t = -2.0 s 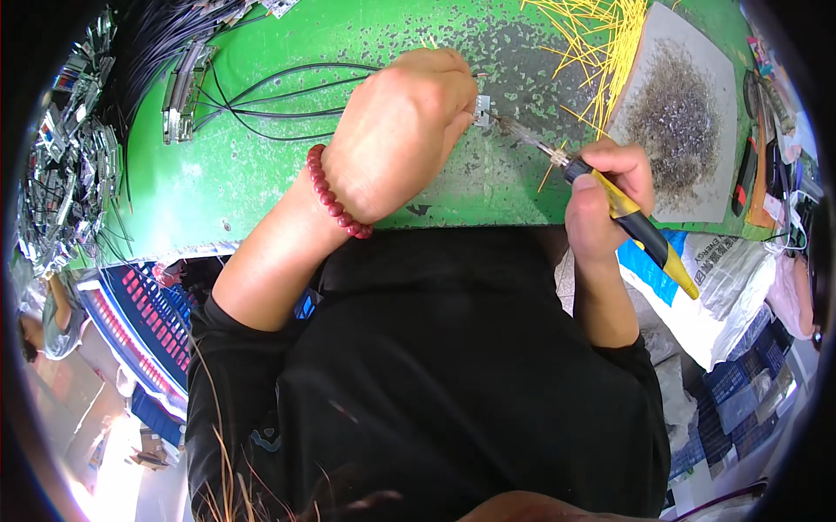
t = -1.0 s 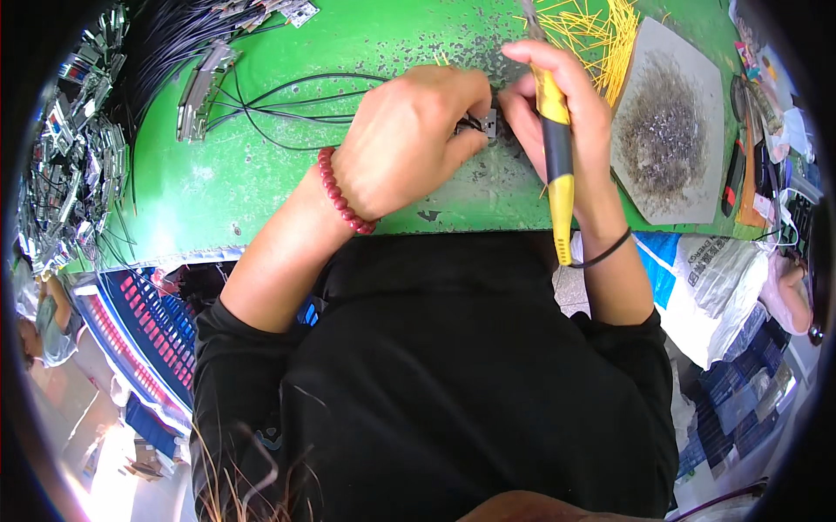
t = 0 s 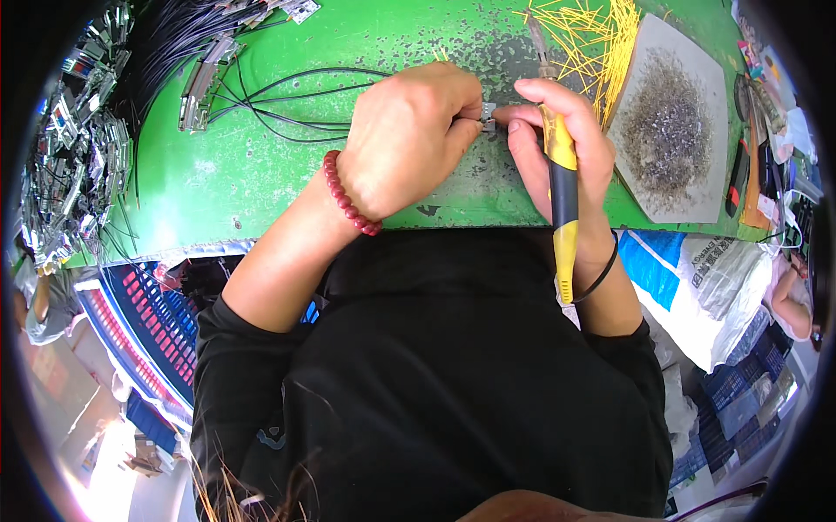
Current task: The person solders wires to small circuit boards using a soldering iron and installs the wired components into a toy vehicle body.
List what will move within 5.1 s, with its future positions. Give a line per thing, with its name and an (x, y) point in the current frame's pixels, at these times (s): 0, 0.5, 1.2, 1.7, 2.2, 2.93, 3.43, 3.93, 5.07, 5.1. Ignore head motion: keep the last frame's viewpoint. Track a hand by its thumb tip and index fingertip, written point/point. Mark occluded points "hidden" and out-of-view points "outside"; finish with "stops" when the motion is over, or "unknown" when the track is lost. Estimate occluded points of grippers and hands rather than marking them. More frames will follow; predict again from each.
yellow and black soldering iron: (560, 157) (546, 143) (615, 197) (532, 145) (533, 143) (534, 143) (619, 196) (609, 198) (569, 140) (563, 135)
right hand: (511, 118)/(519, 84) (496, 122)/(502, 82) (592, 178)/(577, 134) (495, 129)/(486, 89) (493, 125)/(489, 87) (494, 128)/(490, 85) (600, 181)/(585, 120) (563, 173)/(579, 159) (510, 116)/(522, 73) (501, 114)/(515, 65)

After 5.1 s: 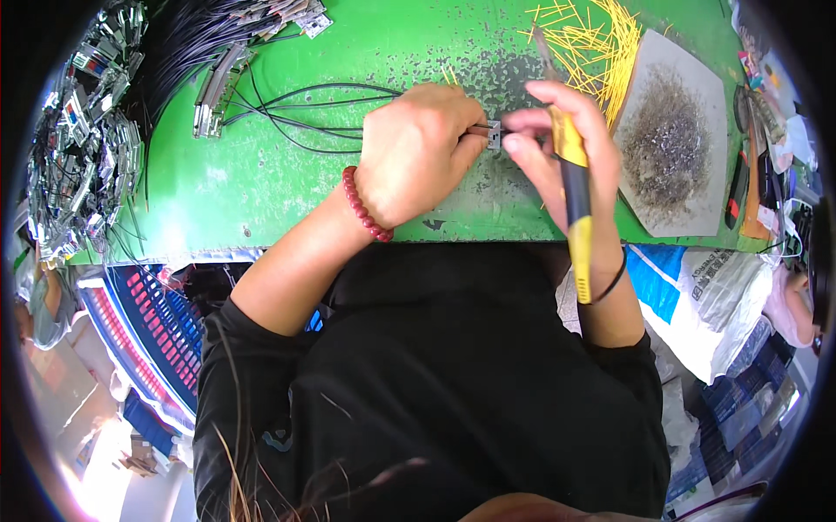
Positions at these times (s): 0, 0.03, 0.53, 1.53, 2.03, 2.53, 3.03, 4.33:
yellow and black soldering iron: (570, 157) (564, 152) (558, 152) (618, 217) (611, 216) (608, 213) (608, 213) (615, 213)
right hand: (513, 133)/(525, 91) (504, 131)/(519, 83) (502, 133)/(515, 90) (586, 188)/(594, 172) (566, 185)/(578, 174) (563, 184)/(576, 171) (561, 183)/(573, 173) (582, 187)/(591, 173)

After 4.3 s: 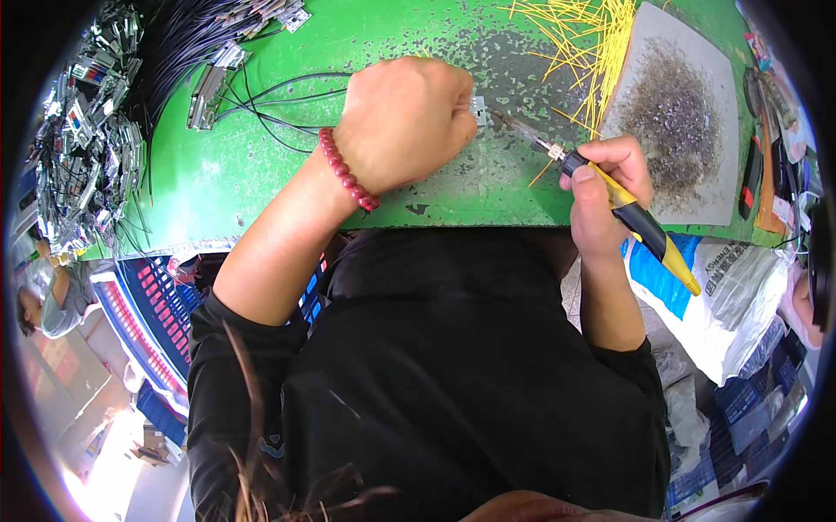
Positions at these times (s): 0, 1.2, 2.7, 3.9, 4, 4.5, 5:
yellow and black soldering iron: (611, 194) (606, 187) (612, 176) (577, 143) (575, 137) (570, 131) (570, 144)
left hand: (456, 113)/(443, 111) (456, 106)/(443, 106) (420, 133)/(422, 109) unknown
right hand: (573, 166)/(585, 152) (563, 161)/(576, 150) (573, 134)/(585, 101) (529, 91)/(528, 64) (529, 90)/(524, 67) (531, 101)/(528, 80) (527, 93)/(530, 69)

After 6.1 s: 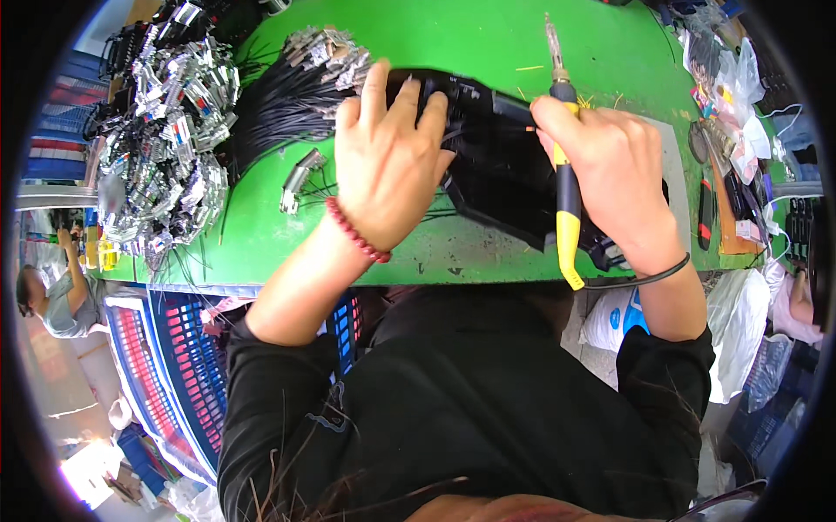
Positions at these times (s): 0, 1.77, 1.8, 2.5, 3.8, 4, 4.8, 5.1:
yellow and black soldering iron: (566, 159) (554, 232) (556, 230) (547, 235) (546, 235) (548, 236) (540, 233) (535, 218)
black toy vehicle body: (503, 159) (450, 146) stops
left hand: (441, 151)/(440, 96) (487, 210)/(482, 204) (488, 210)/(483, 204) (490, 212)/(484, 209) (485, 206)/(480, 204) stops
right hand: (556, 135)/(557, 137) (514, 213)/(526, 187) (516, 212)/(529, 184) (512, 215)/(522, 199) (510, 218)/(519, 198) (511, 219)/(521, 199) (508, 224)/(514, 203) (495, 207)/(506, 176)

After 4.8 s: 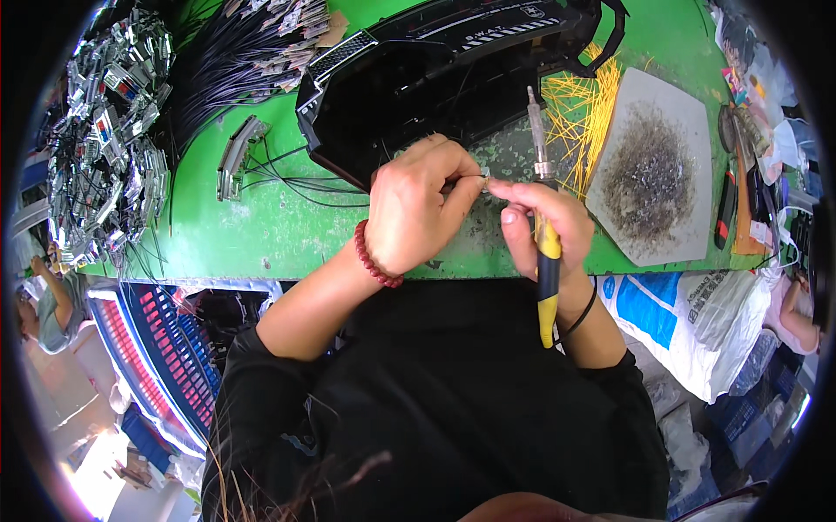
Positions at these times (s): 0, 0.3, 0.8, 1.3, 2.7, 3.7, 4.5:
yellow and black soldering iron: (547, 228) (541, 205) (585, 243) (707, 231) (592, 239) (592, 238) (587, 234)
right hand: (505, 211)/(516, 185) (488, 184)/(506, 145) (550, 202)/(559, 175) (693, 191)/(696, 184) (550, 216)/(562, 202) (554, 217)/(563, 200) (546, 215)/(558, 200)

